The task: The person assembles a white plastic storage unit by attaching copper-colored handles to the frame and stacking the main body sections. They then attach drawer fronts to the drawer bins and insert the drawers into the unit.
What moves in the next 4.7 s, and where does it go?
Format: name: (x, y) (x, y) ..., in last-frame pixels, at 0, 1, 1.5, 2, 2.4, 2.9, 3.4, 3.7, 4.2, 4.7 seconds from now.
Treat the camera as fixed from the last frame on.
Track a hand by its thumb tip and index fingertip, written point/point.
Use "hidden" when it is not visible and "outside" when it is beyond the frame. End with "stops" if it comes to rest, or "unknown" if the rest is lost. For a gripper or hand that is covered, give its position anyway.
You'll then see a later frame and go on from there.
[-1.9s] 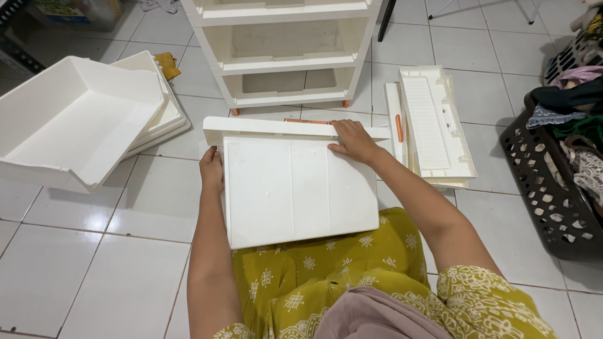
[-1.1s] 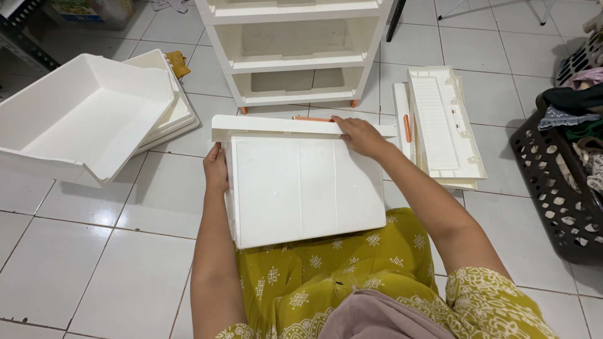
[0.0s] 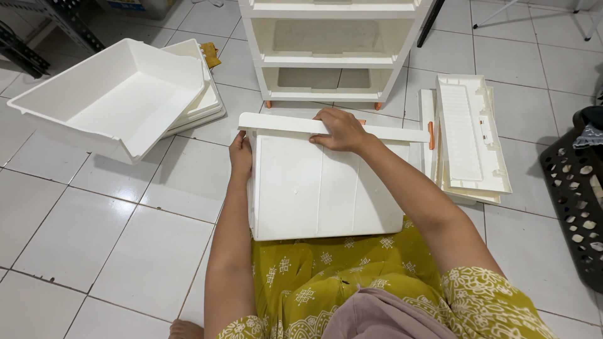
white drawer with ribbed front and copper handle: (328, 177) (326, 176) (322, 176) (338, 116) (345, 125) (328, 129) (328, 126) (325, 115) (321, 102) (317, 105)
left hand: (245, 140)/(246, 129) (248, 139)/(249, 130) (245, 133)/(250, 127) (227, 91)/(228, 83) (300, 135)/(301, 107) (302, 156)/(307, 138) (297, 158)/(302, 145) (296, 145)/(301, 129) (286, 128)/(292, 110) (278, 122)/(285, 108)
right hand: (312, 140)/(316, 125) (272, 140)/(272, 121) (345, 143)/(339, 118) (348, 151)/(353, 136) (345, 159)/(346, 158) (346, 163)/(356, 138) (362, 158)/(357, 146) (360, 143)/(355, 128) (353, 130)/(349, 117) (342, 136)/(338, 122)

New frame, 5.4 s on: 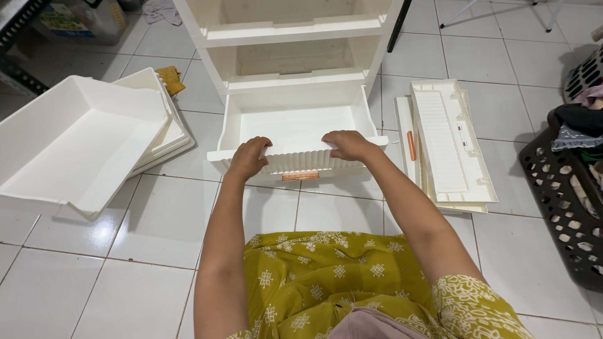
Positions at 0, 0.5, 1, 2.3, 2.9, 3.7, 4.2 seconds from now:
white drawer with ribbed front and copper handle: (298, 134) (302, 128) (303, 125) (299, 107) (300, 115) stops
white plastic drawer bin: (75, 146) (75, 146) (75, 146) (75, 146) (75, 146) (78, 172) (172, 149)
left hand: (267, 163)/(269, 146) (276, 156)/(278, 141) (270, 137)/(274, 124) (265, 137)/(255, 123) (89, 173)/(36, 198) (98, 256)/(89, 257) (111, 242)/(106, 226)
right hand: (332, 157)/(325, 142) (339, 145)/(331, 131) (309, 155)/(316, 149) (326, 114)/(331, 83) (267, 146)/(269, 130) (233, 172)/(233, 163) (310, 108)/(288, 109)

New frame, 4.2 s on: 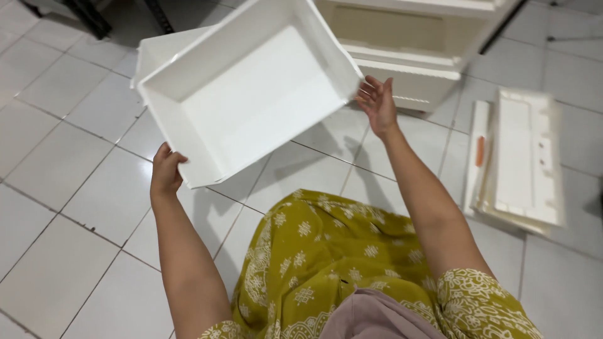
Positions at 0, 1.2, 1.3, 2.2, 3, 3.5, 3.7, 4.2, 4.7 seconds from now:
white plastic drawer bin: (250, 92) (403, 149) (400, 148) (391, 148) (401, 149) (383, 147) (385, 148) (419, 128) (402, 103)
ribbed white drawer front with copper handle: (528, 155) (523, 153) (524, 152) (539, 109) (445, 83) (530, 98) (583, 109) outside (531, 102)
left hand: (183, 158)/(183, 144) (322, 138)/(316, 136) (319, 139)/(315, 127) (318, 148)/(320, 136) (358, 170)/(359, 162) (378, 193)/(379, 189) (374, 192)/(377, 189) (402, 152)/(402, 146) (389, 109)/(381, 91)
right hand: (391, 82)/(365, 80) (477, 185)/(483, 182) (485, 184)/(495, 180) (571, 177)/(585, 172) (502, 146)/(508, 136) (567, 180)/(577, 174) (584, 197)/(593, 193) outside (537, 125)/(528, 111)

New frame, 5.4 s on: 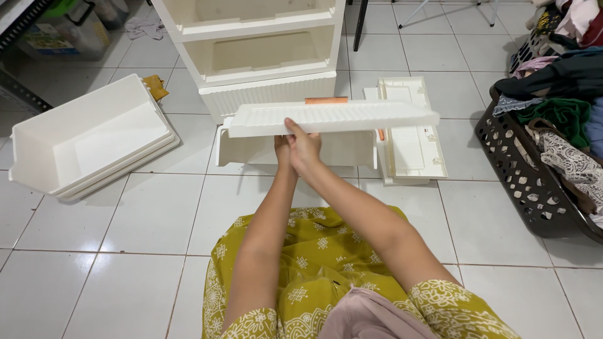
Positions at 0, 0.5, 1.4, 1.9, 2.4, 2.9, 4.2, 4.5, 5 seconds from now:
white plastic drawer bin: (297, 149) (300, 157) (298, 143) (298, 143) (298, 145) (302, 148) (300, 151) (301, 152) (308, 171)
ribbed white drawer front with copper handle: (332, 117) (317, 132) (312, 111) (318, 92) (312, 88) (311, 89) (312, 105) (313, 104) (314, 109)
left hand: (286, 130)/(288, 127) (276, 164)/(283, 144) (294, 138)/(279, 125) (239, 143)/(212, 135) (234, 144)/(228, 142) (237, 146)/(233, 144) (236, 147)/(229, 143) (234, 143)/(231, 145) (238, 141)/(236, 148)
right hand: (289, 122)/(300, 116) (269, 146)/(282, 145) (341, 114)/(334, 105) (347, 91)/(339, 83) (340, 83)/(332, 79) (339, 82)/(332, 78) (340, 102)/(330, 100) (339, 101)/(330, 96) (343, 110)/(335, 100)

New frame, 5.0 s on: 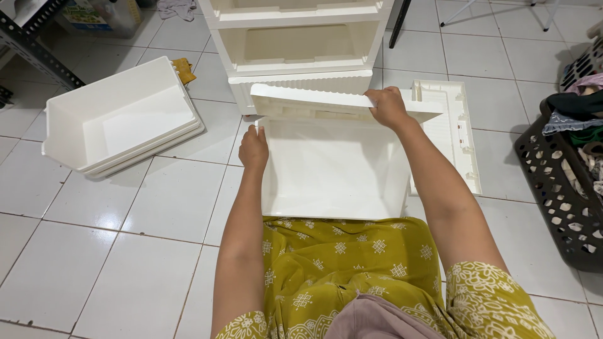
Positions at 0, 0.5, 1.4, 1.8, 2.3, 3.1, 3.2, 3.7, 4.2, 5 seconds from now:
white plastic drawer bin: (333, 169) (331, 171) (329, 178) (328, 180) (329, 183) (325, 194) (323, 193) (321, 192) (325, 190) (331, 191)
ribbed white drawer front with copper handle: (342, 104) (340, 109) (333, 125) (333, 125) (336, 133) (336, 147) (335, 147) (333, 148) (334, 146) (329, 144)
left hand: (261, 129)/(258, 135) (262, 138)/(256, 134) (259, 141)/(252, 138) (259, 142)/(251, 124) (263, 151)/(254, 133) (269, 162)/(262, 160) (268, 162)/(263, 162) (267, 163)/(264, 162) (269, 161)/(264, 159) (264, 157)/(265, 142)
right hand: (373, 108)/(365, 97) (368, 112)/(359, 102) (367, 126)/(357, 118) (365, 130)/(355, 120) (357, 137)/(349, 129) (322, 155)/(322, 140) (309, 153)/(313, 142) (298, 149)/(300, 144) (297, 148)/(300, 142) (390, 158)/(405, 133)

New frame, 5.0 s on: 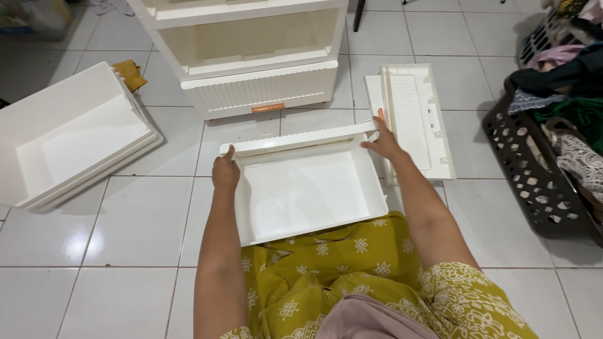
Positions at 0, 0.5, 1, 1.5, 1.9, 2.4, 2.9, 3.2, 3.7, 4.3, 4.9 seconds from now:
ribbed white drawer front with copper handle: (300, 140) (297, 141) (295, 136) stops
left hand: (232, 162)/(231, 146) (229, 163)/(229, 146) (224, 164)/(224, 147) (223, 164)/(222, 147) (222, 165)/(220, 147) (222, 165)/(220, 147) (270, 151)/(259, 127) (306, 140)/(310, 122) (299, 138)/(308, 126) (300, 137)/(310, 128) (225, 143)/(209, 141)
right hand: (363, 147)/(375, 120) (356, 144)/(370, 117) (373, 118)/(365, 123) (373, 115)/(364, 124) (372, 110)/(366, 115) (369, 113)/(366, 114) (369, 117)/(365, 121) (363, 126)/(361, 122) (364, 125)/(363, 123) stops

